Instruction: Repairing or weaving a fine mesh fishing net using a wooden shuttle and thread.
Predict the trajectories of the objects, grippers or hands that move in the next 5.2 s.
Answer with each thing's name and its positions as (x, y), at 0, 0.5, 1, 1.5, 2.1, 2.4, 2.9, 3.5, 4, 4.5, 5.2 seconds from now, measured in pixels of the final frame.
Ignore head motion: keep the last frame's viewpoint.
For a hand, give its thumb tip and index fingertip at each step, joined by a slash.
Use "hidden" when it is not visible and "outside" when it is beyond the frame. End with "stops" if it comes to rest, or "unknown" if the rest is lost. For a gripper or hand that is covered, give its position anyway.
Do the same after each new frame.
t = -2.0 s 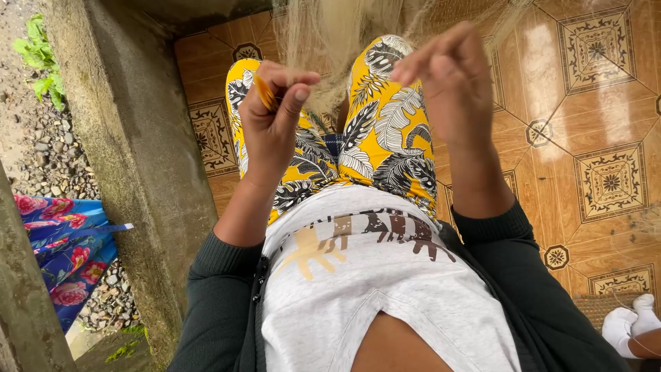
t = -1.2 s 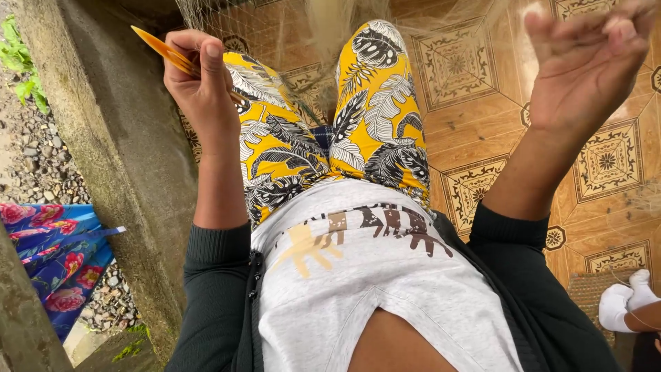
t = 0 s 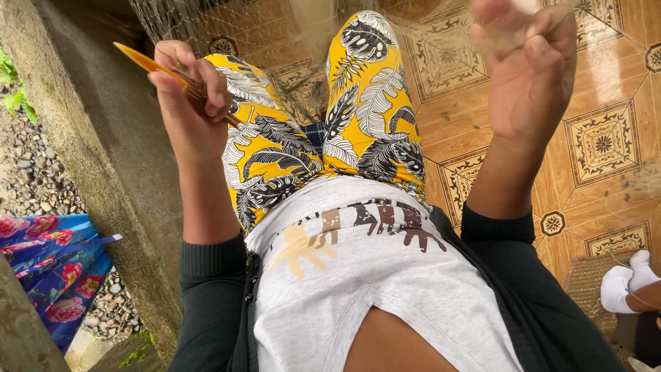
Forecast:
yellow wooden netting shuttle: (178, 81) (157, 60) (149, 74) (179, 60) (210, 58) (217, 53) (239, 63) (288, 76) (243, 83) (391, 115) (382, 61)
fine mesh fishing net: (336, 21) (335, 16) (334, 19) (346, 27) (368, 34) (373, 38) (381, 38) (427, 46) (423, 45) (445, 51) (457, 44)
left hand: (158, 78)/(192, 67) (169, 51)/(162, 58) (204, 45)/(190, 59) (237, 36)/(225, 44) (254, 38)/(238, 54) (249, 34)/(235, 49) (269, 44)/(255, 57) (284, 86)/(262, 34) (294, 86)/(331, 83) (387, 126)/(434, 59) (444, 81)/(445, 71)
right hand: (530, 38)/(532, 38) (466, 59)/(467, 59) (437, 87)/(445, 86) (518, 51)/(535, 47) (535, 44)/(547, 37) (520, 60)/(598, 45) (514, 56)/(479, 17) (503, 75)/(490, 75) (475, 70)/(476, 84) (462, 89)/(456, 98) (448, 95)/(438, 103)

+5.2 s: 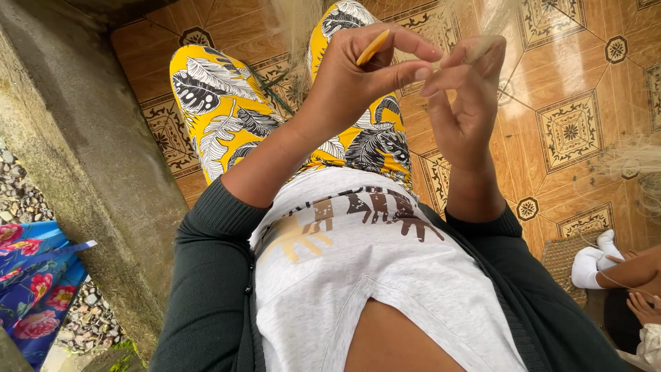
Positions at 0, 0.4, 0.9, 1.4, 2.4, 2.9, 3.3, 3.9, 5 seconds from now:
yellow wooden netting shuttle: (370, 51) (369, 59) (356, 61) (367, 63) (360, 55) (366, 58) (344, 51) (349, 64) (364, 86)
fine mesh fishing net: (444, 33) (445, 33) (437, 42) (443, 37) (444, 14) (440, 17) (429, 26) (438, 21) (421, 44)
left hand: (433, 70)/(433, 59) (430, 74)/(430, 51) (411, 63)/(401, 66) (419, 66)/(429, 51) (418, 79)/(422, 64) (413, 73)/(412, 72) (402, 60)/(398, 65) (409, 56)/(401, 63) (407, 61)/(397, 70)
right hand: (435, 85)/(426, 92) (432, 86)/(424, 94) (433, 83)/(427, 90) (434, 91)/(426, 94) (421, 92)/(410, 89) (418, 92)/(408, 93) (418, 80)/(424, 86) (438, 56)/(419, 54) (463, 34)/(429, 27)

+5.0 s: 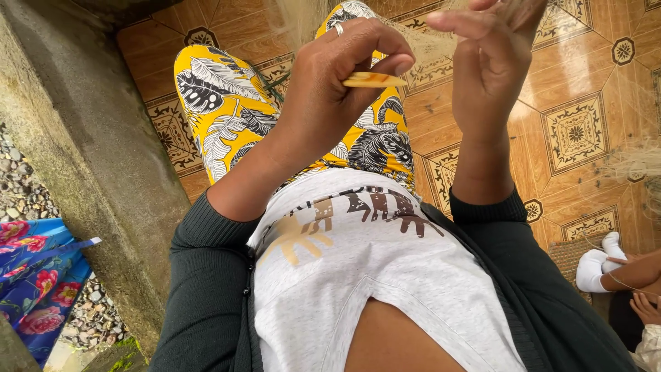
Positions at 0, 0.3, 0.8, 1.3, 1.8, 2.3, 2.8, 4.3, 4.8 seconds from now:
yellow wooden netting shuttle: (367, 81) (347, 63) (364, 80) (357, 62) (356, 55) (356, 54) (375, 67) (356, 65) (356, 65)
fine mesh fishing net: (426, 39) (427, 10) (430, 12) (425, 20) (431, 17) (426, 15) (430, 33) (426, 26) (430, 19)
left hand: (411, 56)/(401, 65) (382, 34)/(383, 11) (390, 62)/(415, 31) (412, 61)/(403, 56) (407, 51)/(393, 53) (409, 45)/(394, 51) (416, 53)/(372, 35) (404, 69)/(395, 42) (395, 51)/(392, 54)
right hand: (468, 30)/(434, 22) (435, 36)/(414, 46) (421, 36)/(402, 74) (398, 52)/(403, 72) (410, 51)/(403, 64) (425, 38)/(433, 34) (463, 36)/(488, 26) (427, 64)/(415, 47) (415, 66)/(405, 38)

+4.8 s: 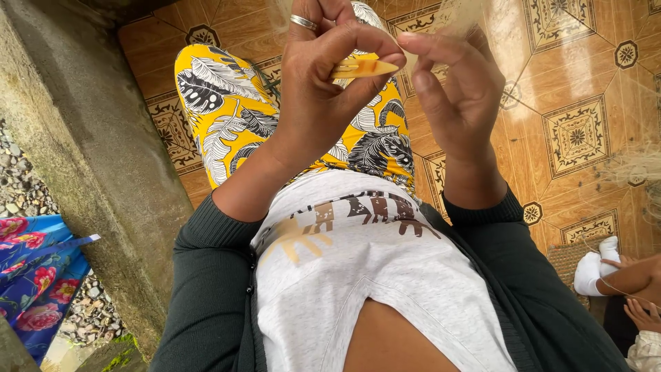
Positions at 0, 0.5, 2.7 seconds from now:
yellow wooden netting shuttle: (358, 68) (349, 60) (325, 59)
fine mesh fishing net: (434, 23) (434, 22) (356, 20)
left hand: (398, 55)/(395, 58) (405, 63)/(393, 46) (316, 15)/(342, 9)
right hand: (418, 69)/(408, 41) (414, 69)/(400, 43) (358, 82)/(362, 82)

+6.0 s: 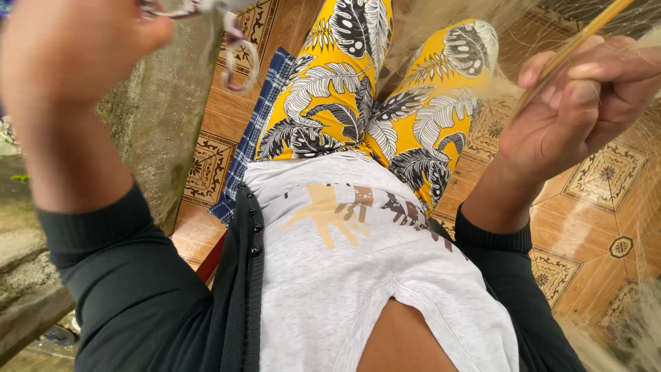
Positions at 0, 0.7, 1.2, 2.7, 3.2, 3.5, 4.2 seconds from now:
yellow wooden netting shuttle: (566, 54) (565, 74) hidden (645, 71) (637, 70) (628, 71) (618, 71)
fine mesh fishing net: (496, 46) (542, 70) (536, 72) outside outside (660, 85) (652, 85)
small metal scissors: (219, 16) (356, 83) (347, 85) (510, 107) (505, 106) (501, 106) (494, 106)
left hand: (156, 18)/(121, 33) (343, 108)/(347, 67) (338, 120)/(326, 90) (491, 117)/(507, 91) (489, 115)/(505, 95) (480, 117)/(504, 93) (477, 119)/(495, 96)
right hand: (587, 75)/(579, 84) (605, 58)/(596, 63) (584, 67)/(578, 69) (584, 111)/(578, 104) (578, 110)/(573, 106) (574, 111)/(565, 110) (561, 113)/(557, 119)

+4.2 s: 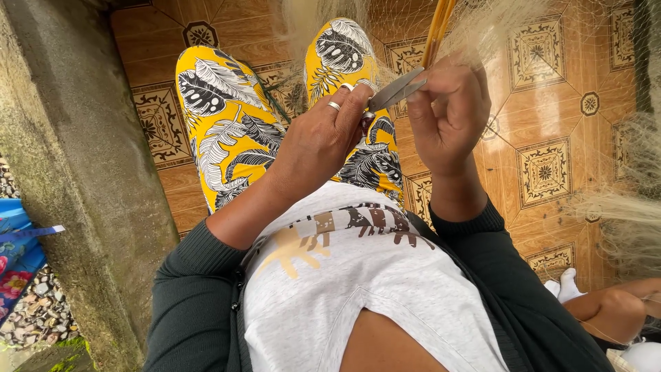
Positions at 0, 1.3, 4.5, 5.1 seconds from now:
yellow wooden netting shuttle: (436, 34) (418, 51) (336, 20) (360, 133)
fine mesh fishing net: (467, 31) (392, 61) (421, 54) (425, 67)
small metal scissors: (374, 102) hidden (315, 170) (315, 170)
left hand: (369, 120)/(369, 96) (382, 124)/(363, 113) outside/(332, 26) (355, 138)/(341, 103)
right hand: (418, 90)/(423, 91) (440, 49)/(445, 47) (498, 36)/(484, 43) (509, 46)/(533, 30)

